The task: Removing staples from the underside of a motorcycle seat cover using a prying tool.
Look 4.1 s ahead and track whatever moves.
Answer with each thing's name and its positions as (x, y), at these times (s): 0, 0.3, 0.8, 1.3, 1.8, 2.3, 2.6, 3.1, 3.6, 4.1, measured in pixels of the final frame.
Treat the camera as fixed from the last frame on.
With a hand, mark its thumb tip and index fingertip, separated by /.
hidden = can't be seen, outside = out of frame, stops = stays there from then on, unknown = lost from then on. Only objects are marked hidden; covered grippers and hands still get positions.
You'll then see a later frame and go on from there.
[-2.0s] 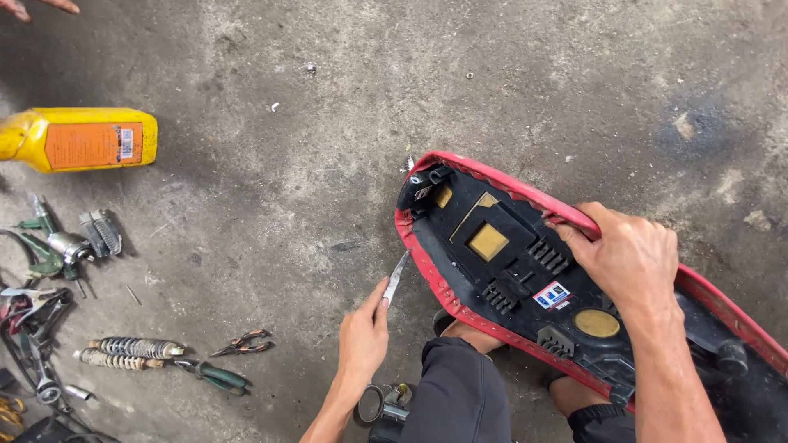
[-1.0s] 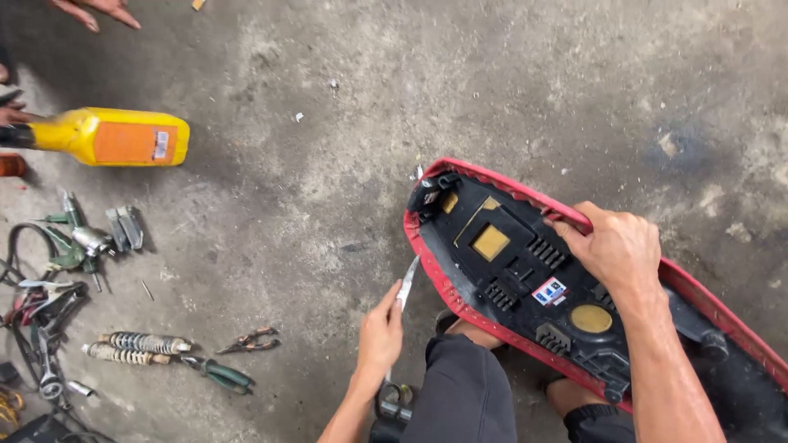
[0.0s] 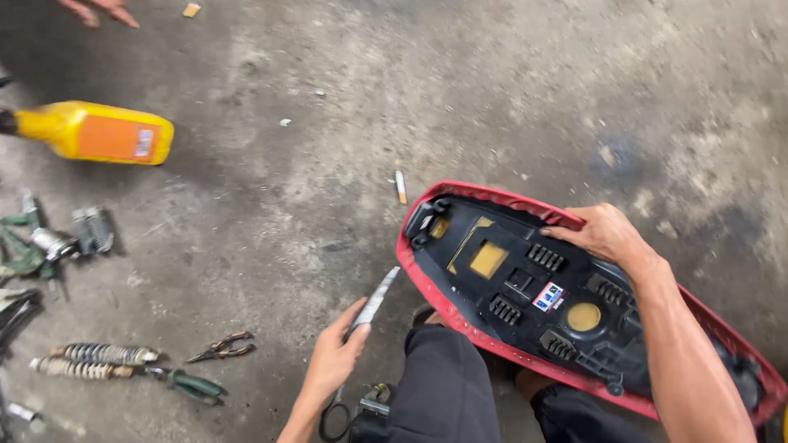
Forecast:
metal scissors with black handles: (358, 326) (372, 322) (370, 294) (380, 311) (390, 329) (398, 329) (402, 336) (403, 342) (399, 332) (387, 320)
left hand: (368, 323)/(367, 300) (379, 325)/(382, 299) (367, 303)/(371, 282) unknown
right hand: (545, 232)/(552, 225) (533, 228)/(551, 209) (473, 267)/(494, 236) (476, 263)/(498, 238) (472, 260)/(490, 234) stops

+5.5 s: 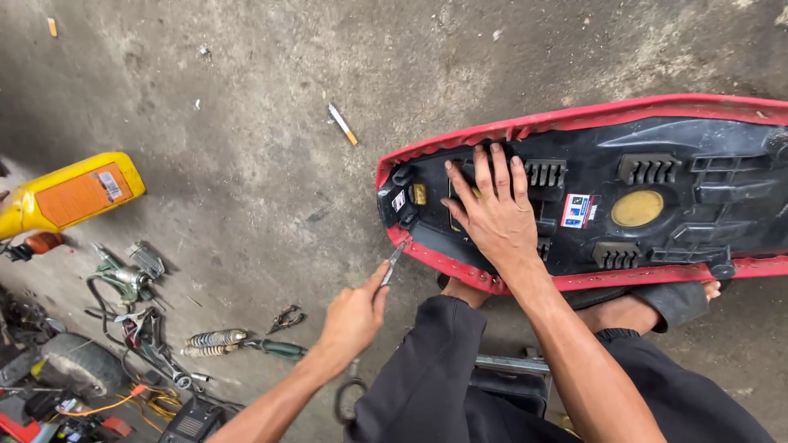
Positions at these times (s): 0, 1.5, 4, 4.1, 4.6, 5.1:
red and black motorcycle seat: (622, 201) (633, 211) (628, 275) stops
metal scissors with black handles: (378, 290) (354, 289) hidden hidden outside outside
left hand: (381, 292)/(385, 267) (361, 294)/(368, 267) unknown
right hand: (441, 196)/(447, 161) (442, 198)/(449, 164) (411, 190)/(422, 146) unknown

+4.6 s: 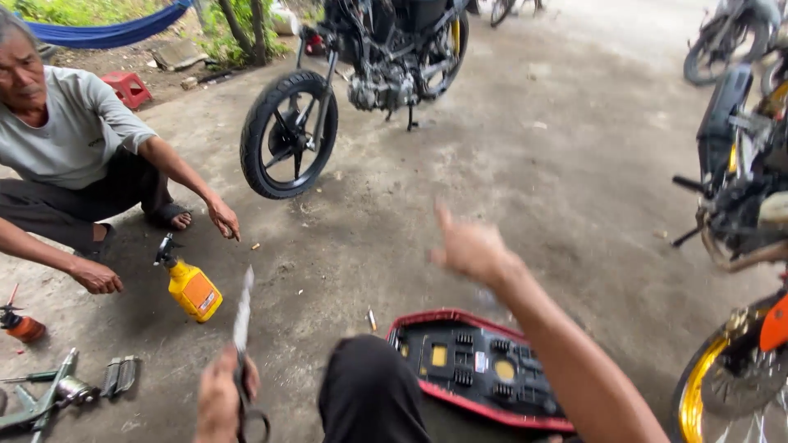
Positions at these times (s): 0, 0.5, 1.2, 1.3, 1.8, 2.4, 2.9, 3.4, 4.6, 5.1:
red and black motorcycle seat: (492, 372) (492, 372) (492, 372) (516, 368) (518, 349) (507, 343) (507, 343) (498, 342) (471, 342) (461, 341)
metal scissors with black handles: (241, 351) (289, 175) (362, 284) (344, 293) (361, 357) (380, 368) (384, 359) (382, 366) (362, 370) (364, 364)
left hand: (231, 344)/(259, 380) (301, 173)/(305, 163) (356, 280)/(362, 279) (342, 292)/(343, 293) (363, 357)/(368, 354) (383, 369)/(384, 366) (387, 359)/(389, 359) (383, 364)/(382, 362) (362, 368)/(368, 363) (363, 364)/(370, 356)
right hand: (426, 249)/(435, 201) (361, 242)/(346, 231) (466, 343)/(481, 336) (465, 366)/(483, 351) (450, 327)/(469, 307) (449, 328)/(464, 308) stops

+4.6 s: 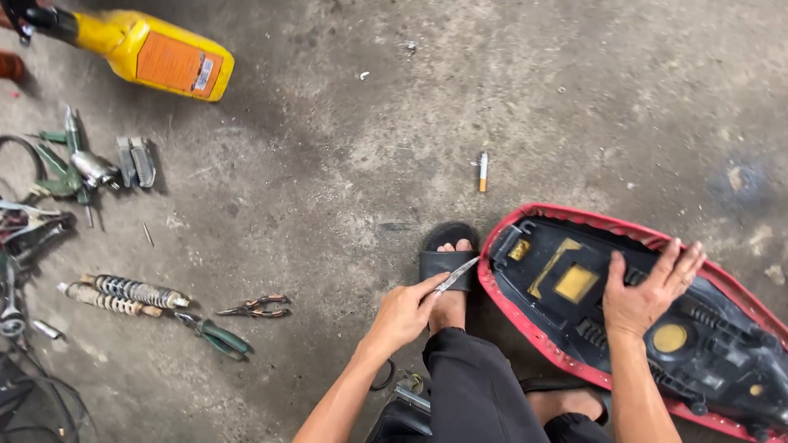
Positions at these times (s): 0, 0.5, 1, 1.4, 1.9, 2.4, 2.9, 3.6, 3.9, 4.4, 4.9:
red and black motorcycle seat: (646, 322) (633, 308) (629, 307) (630, 302) stops
metal scissors with black handles: (437, 289) (443, 274) (435, 268) (447, 269) (435, 254) (434, 251) (441, 255) (445, 243) (441, 242) (447, 249) (452, 244)
left hand: (436, 292)/(449, 273) (440, 277)/(456, 258) (440, 266)/(456, 254) (438, 277)/(464, 254) (437, 256)/(454, 243) (439, 251)/(452, 241) (440, 255)/(454, 238) (447, 243)/(457, 232) (449, 242)/(460, 238) (448, 250)/(458, 231) (453, 245)/(460, 227)
right hand: (621, 250)/(680, 241) (619, 247)/(675, 235) (612, 246)/(674, 233) (609, 244)/(671, 231) (609, 247)/(673, 234) (610, 246)/(673, 233) (611, 239)/(676, 226) (600, 214)/(632, 220) stops

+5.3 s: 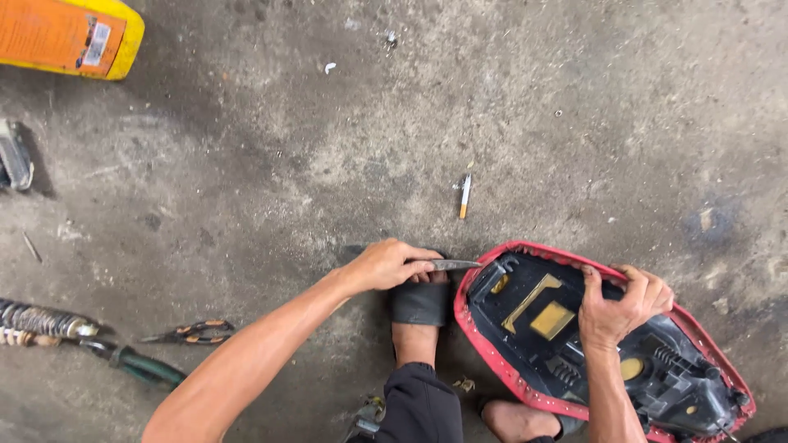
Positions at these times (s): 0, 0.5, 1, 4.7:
red and black motorcycle seat: (608, 349) (607, 343) (608, 344) outside
metal scissors with black handles: (419, 266) (420, 274) (420, 268) (465, 231)
left hand: (432, 263)/(444, 256) (432, 275)/(439, 259) (433, 270)/(440, 252) (481, 251)/(488, 234)
right hand: (589, 258)/(619, 266) (589, 255)/(620, 264) (588, 259)/(620, 266) outside

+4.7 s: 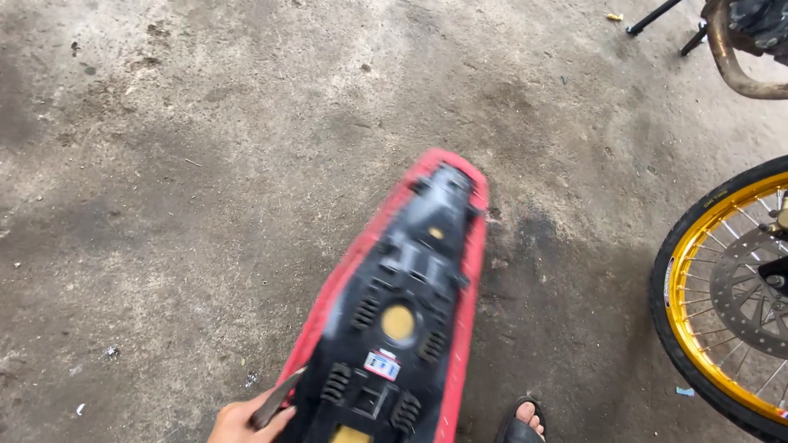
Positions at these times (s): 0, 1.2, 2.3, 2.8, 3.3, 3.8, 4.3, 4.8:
red and black motorcycle seat: (394, 320) (323, 311) (292, 304) (296, 310) (299, 307) (298, 308) (295, 300) (297, 306)
metal scissors with black handles: (265, 412) outside outside outside outside outside outside outside
left hand: (291, 412)/(291, 392) outside outside outside outside outside outside outside
right hand: (521, 410)/(485, 384) (380, 317)/(381, 282) (353, 341)/(368, 290) (361, 344)/(372, 293) (365, 348)/(374, 292) (364, 347)/(373, 291) stops

